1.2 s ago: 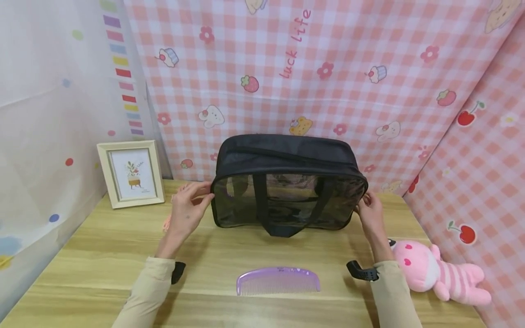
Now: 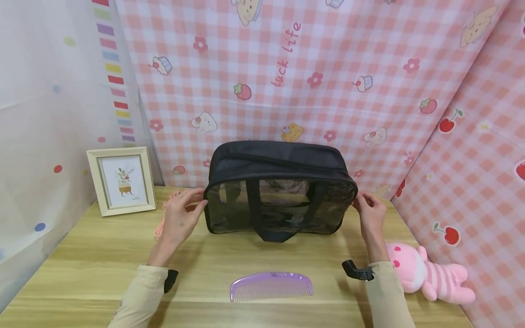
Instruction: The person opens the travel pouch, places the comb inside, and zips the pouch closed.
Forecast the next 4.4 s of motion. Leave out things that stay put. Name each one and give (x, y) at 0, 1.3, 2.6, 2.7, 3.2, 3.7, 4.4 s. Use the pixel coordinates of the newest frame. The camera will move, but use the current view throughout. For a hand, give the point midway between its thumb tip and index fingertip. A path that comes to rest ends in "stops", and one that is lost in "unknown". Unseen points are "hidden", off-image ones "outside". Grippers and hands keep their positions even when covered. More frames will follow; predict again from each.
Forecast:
right hand: (350, 190) (356, 179) (354, 173) (354, 172) (352, 169) (350, 164) (342, 159)

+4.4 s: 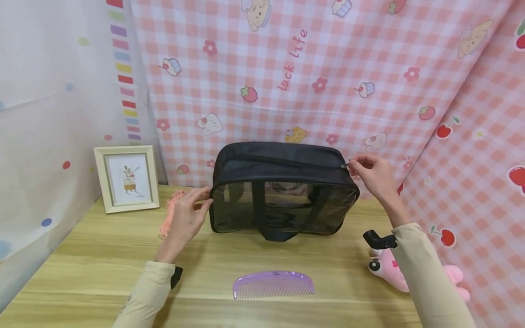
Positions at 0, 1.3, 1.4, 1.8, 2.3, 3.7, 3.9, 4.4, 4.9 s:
right hand: (344, 162) (338, 157) (336, 158) (334, 157) (331, 156) (323, 154) (322, 153) (318, 152) (312, 151)

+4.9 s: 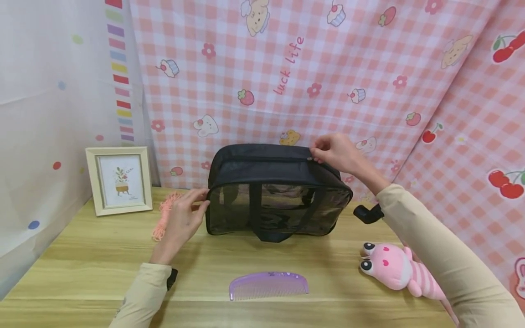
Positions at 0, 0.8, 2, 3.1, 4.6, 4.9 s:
right hand: (308, 153) (301, 152) (292, 150) (281, 151) (268, 150) (265, 149)

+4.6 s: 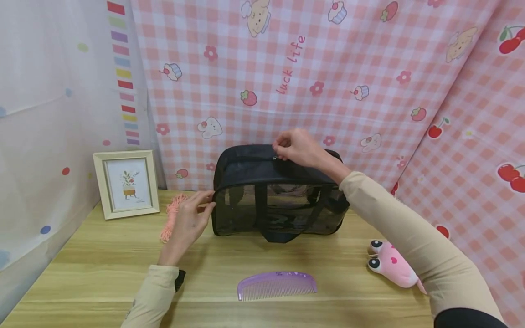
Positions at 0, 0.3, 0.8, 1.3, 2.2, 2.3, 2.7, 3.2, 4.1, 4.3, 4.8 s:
right hand: (272, 150) (269, 149) (259, 149) (251, 150) (247, 153) (249, 155) (267, 160) (286, 204) (294, 268) (295, 272) (299, 278)

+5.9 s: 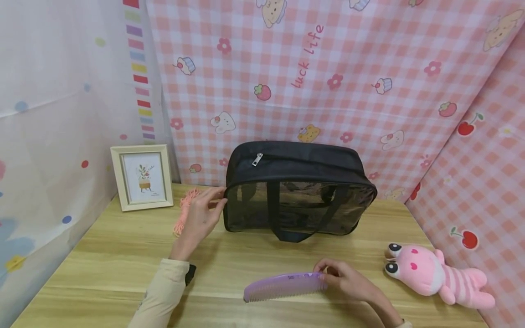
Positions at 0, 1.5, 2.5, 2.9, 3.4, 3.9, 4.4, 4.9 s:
purple plastic comb: (285, 286) (296, 255) (340, 196) (351, 174) (355, 167) (353, 163) stops
right hand: (313, 270) (328, 245) (378, 201) (387, 182) (388, 174) (386, 167) (380, 164) (380, 163)

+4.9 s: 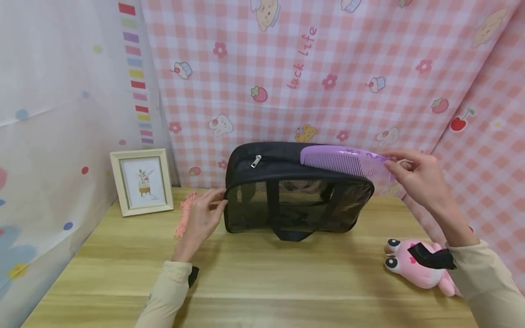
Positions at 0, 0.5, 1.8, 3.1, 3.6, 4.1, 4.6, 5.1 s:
purple plastic comb: (346, 162) (346, 164) (337, 159) (326, 166) (319, 171) (316, 175) (293, 214) (293, 214)
right hand: (376, 160) (370, 155) (363, 142) (339, 147) (333, 152) (329, 155) (331, 153) (325, 150)

